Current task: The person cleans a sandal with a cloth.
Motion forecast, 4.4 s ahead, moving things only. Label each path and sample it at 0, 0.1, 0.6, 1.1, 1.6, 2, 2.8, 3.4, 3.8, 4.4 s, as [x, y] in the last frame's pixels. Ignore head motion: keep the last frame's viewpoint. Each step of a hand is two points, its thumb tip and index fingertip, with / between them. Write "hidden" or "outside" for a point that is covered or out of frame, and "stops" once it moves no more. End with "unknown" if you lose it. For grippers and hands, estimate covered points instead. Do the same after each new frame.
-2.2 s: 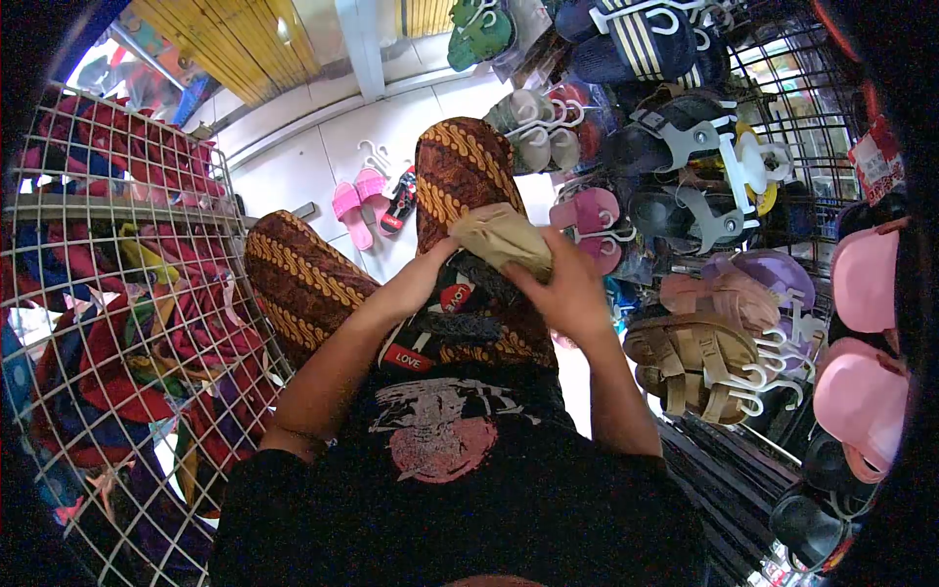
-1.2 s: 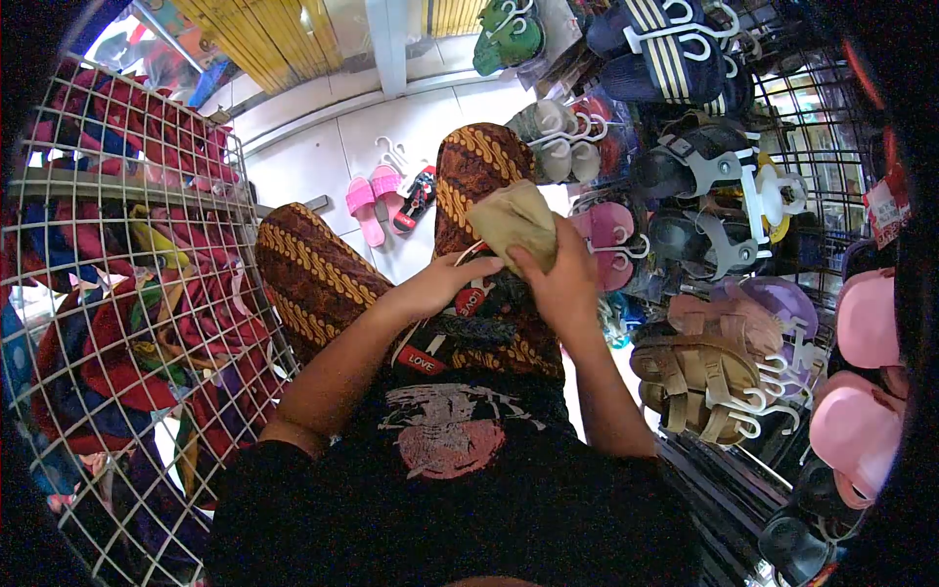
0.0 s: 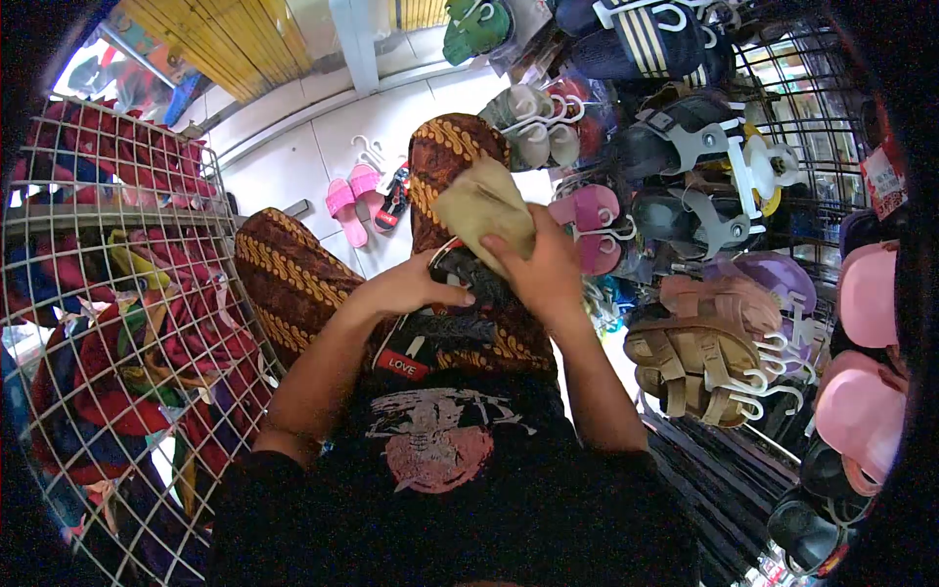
folded beige cloth: [486, 210] [477, 213] [501, 238] [500, 221] [496, 238] [500, 237] [467, 175] [472, 179] [469, 178] [477, 189]
black and red LOVE sandal: [439, 305] [435, 305] [435, 308] [435, 303] [365, 239] [339, 206] [359, 221] stops
white plastic sandal hanger: hidden hidden hidden hidden hidden [390, 173] [390, 173] [390, 173] [392, 181] [382, 191]
left hand: [469, 293]/[476, 262] [465, 292]/[471, 267] [457, 281]/[466, 273] [451, 282]/[474, 281] [356, 213]/[367, 211] [324, 189]/[321, 183] [340, 207]/[335, 207] [389, 191]/[380, 184] [388, 195]/[382, 193] [378, 195]/[372, 200]
right hand: [482, 243]/[522, 211] [478, 245]/[513, 212] [499, 262]/[535, 236] [495, 245]/[532, 230] [489, 262]/[534, 243] [497, 257]/[536, 232] [469, 187]/[495, 165] [467, 188]/[501, 161] [463, 186]/[497, 164] [476, 203]/[504, 173]

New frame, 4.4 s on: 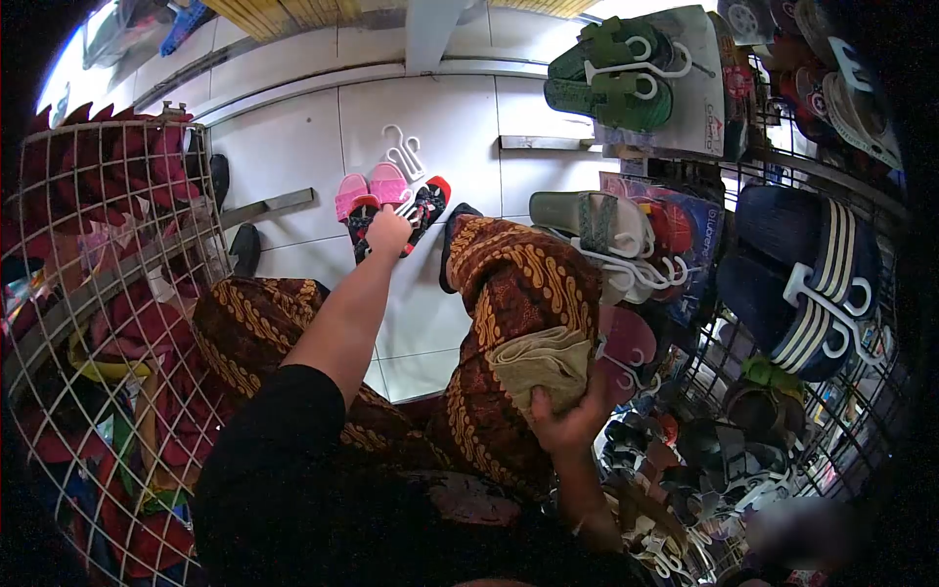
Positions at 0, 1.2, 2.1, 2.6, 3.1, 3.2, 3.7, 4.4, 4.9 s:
folded beige cloth: [540, 365] [542, 362] [542, 371] [550, 447] [555, 482] [519, 492] [525, 468] [522, 486] [513, 490]
black and red LOVE sandal: [424, 210] [423, 207] [429, 221] [488, 456] [486, 414] [489, 403] [488, 405] [498, 417] [487, 417]
white plastic sandal hanger: [406, 211] [385, 162] hidden hidden hidden hidden hidden hidden hidden
left hand: [400, 217]/[391, 218] [420, 220]/[416, 205] [304, 223]/[401, 194] [415, 502]/[545, 492] [437, 422]/[523, 427] [441, 420]/[524, 421] [447, 421]/[520, 426] [462, 442]/[529, 435] [452, 432]/[522, 441]
right hand: [535, 390]/[576, 353] [536, 387]/[573, 348] [539, 401]/[582, 373] [517, 472]/[572, 446] [527, 509]/[565, 481] [508, 519]/[533, 495] [509, 499]/[529, 470] [508, 515]/[526, 479] [514, 520]/[519, 492]

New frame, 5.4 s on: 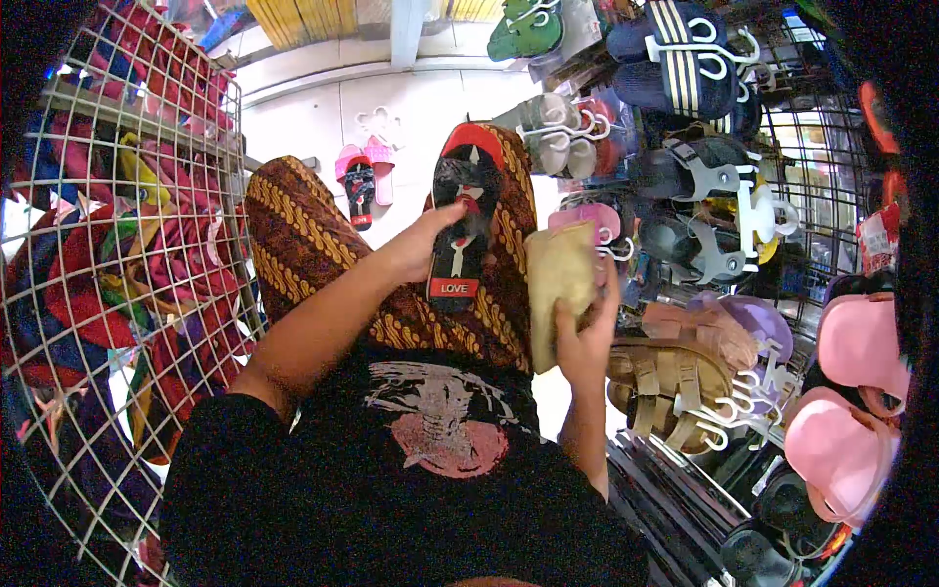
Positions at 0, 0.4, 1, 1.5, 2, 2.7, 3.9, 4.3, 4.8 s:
folded beige cloth: [560, 274] [503, 232] [516, 232] [504, 240] [501, 233] [510, 239] [533, 270] [526, 252] [542, 234]
black and red LOVE sandal: [462, 217] [480, 231] [472, 226] [469, 223] [481, 234] [479, 245] [441, 216] [439, 292] [451, 280]
left hand: [460, 199]/[487, 215] [488, 293]/[504, 232] [476, 244]/[492, 221] [459, 237]/[476, 228] [491, 274]/[507, 242] [422, 196]/[505, 215] [419, 144]/[482, 177] [486, 229]/[496, 251] [485, 220]/[492, 261]
right hand: [562, 297]/[601, 259] [539, 265]/[543, 230] [544, 272]/[548, 237] [538, 271]/[548, 238] [532, 274]/[541, 239] [543, 278]/[546, 252] [539, 306]/[555, 272] [530, 278]/[541, 255] [535, 250]/[584, 219]

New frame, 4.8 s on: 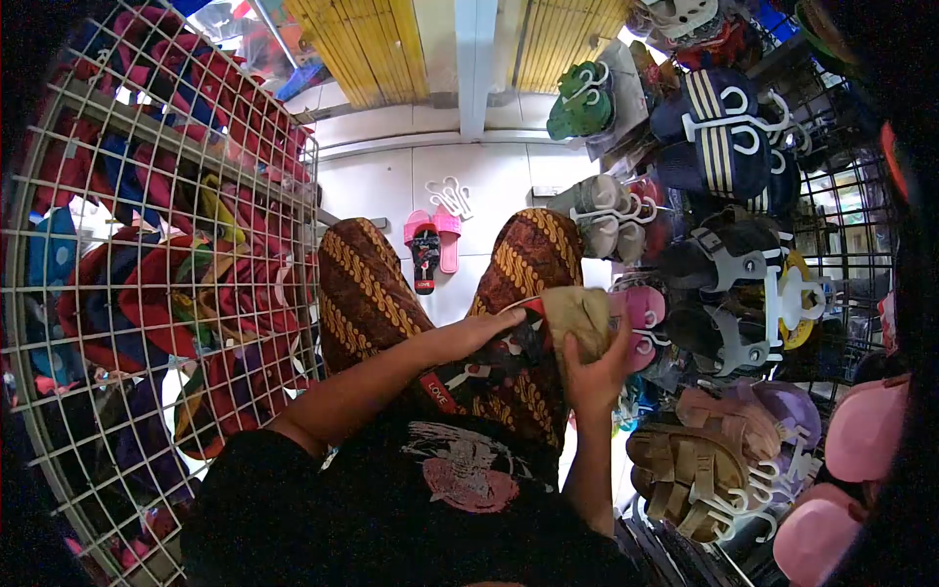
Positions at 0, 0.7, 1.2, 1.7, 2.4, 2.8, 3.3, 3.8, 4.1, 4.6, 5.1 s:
folded beige cloth: [578, 320] [551, 297] [570, 295] [552, 293] [547, 279] [562, 283] [582, 284] [559, 310] [569, 303] [481, 343] [557, 293]
black and red LOVE sandal: [489, 357] [487, 358] [492, 358] [489, 358] [489, 356] [488, 354] [498, 349] [487, 305] [480, 314] [489, 308] [488, 313]
left hand: [523, 305]/[530, 342] [523, 310]/[529, 338] [528, 319]/[534, 339] [526, 316]/[534, 336] [526, 305]/[533, 334] [527, 308]/[535, 334] [519, 303]/[532, 341] [484, 267]/[510, 270] [489, 256]/[516, 273] [490, 252]/[513, 264] [493, 257]/[521, 270]
right hand: [569, 335]/[620, 306] [545, 317]/[572, 278] [555, 311]/[590, 284] [540, 310]/[574, 273] [558, 292]/[580, 269] [558, 289]/[579, 264] [585, 279]/[607, 267] [536, 339]/[578, 282] [543, 329]/[579, 288] [493, 372]/[488, 329] [529, 316]/[566, 278]

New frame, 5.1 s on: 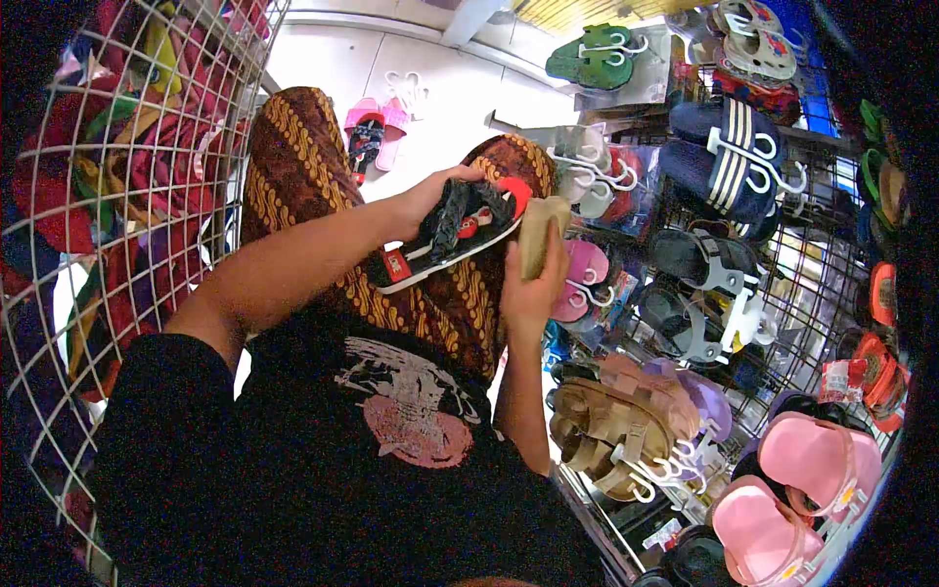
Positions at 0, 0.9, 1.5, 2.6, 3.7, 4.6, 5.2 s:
folded beige cloth: [541, 232] [495, 243] [472, 251] [467, 246] [439, 266] [480, 230] [525, 213]
left hand: [478, 172]/[501, 195] [474, 164]/[494, 188] [471, 165]/[500, 185] [469, 165]/[497, 181] [475, 165]/[500, 183] [475, 164]/[500, 183] [479, 167]/[504, 164]
right hand: [505, 247]/[553, 219] [467, 275]/[505, 232] [459, 284]/[491, 239] [455, 284]/[486, 238] [446, 306]/[456, 257] [466, 269]/[506, 226] [499, 240]/[546, 208]

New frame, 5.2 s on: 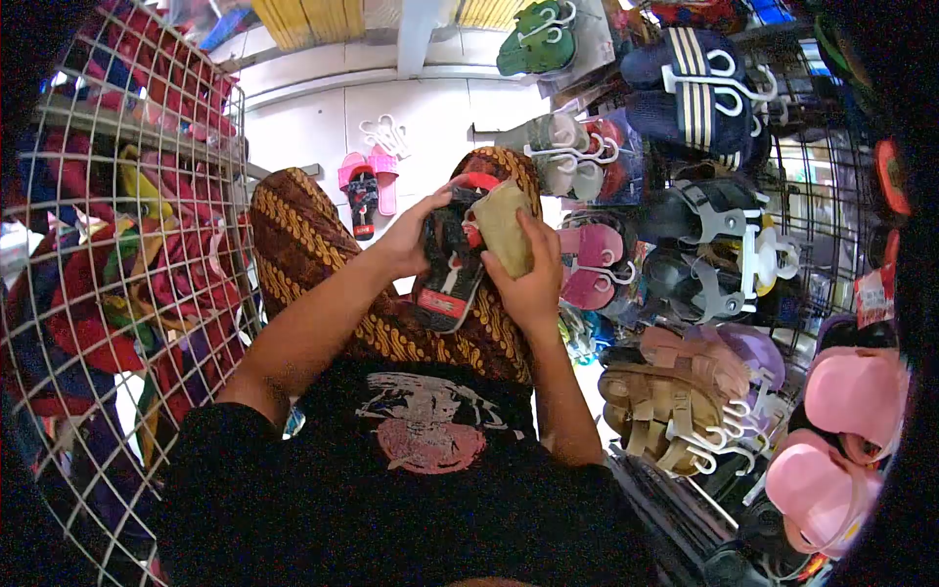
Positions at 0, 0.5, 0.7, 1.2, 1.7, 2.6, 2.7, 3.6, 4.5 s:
folded beige cloth: [505, 225] [514, 210] [516, 212] [527, 222] [527, 264] [523, 258] [521, 250] [454, 255] [450, 252]
black and red LOVE sandal: [455, 252] [466, 259] [467, 262] [458, 258] [468, 268] [408, 218] [411, 216] [389, 194] [395, 196]
left hand: [447, 197]/[473, 184] [481, 249]/[476, 182] [484, 261]/[478, 185] [430, 187]/[464, 192] [444, 207]/[493, 251] [366, 164]/[421, 185] [374, 163]/[422, 187] [332, 165]/[402, 162] [337, 167]/[412, 165]
right hand: [489, 258]/[522, 213] [511, 229]/[532, 205] [512, 230]/[533, 206] [520, 240]/[561, 215] [506, 305]/[531, 262] [496, 301]/[529, 259] [496, 294]/[527, 252] [463, 302]/[463, 256] [456, 296]/[463, 246]

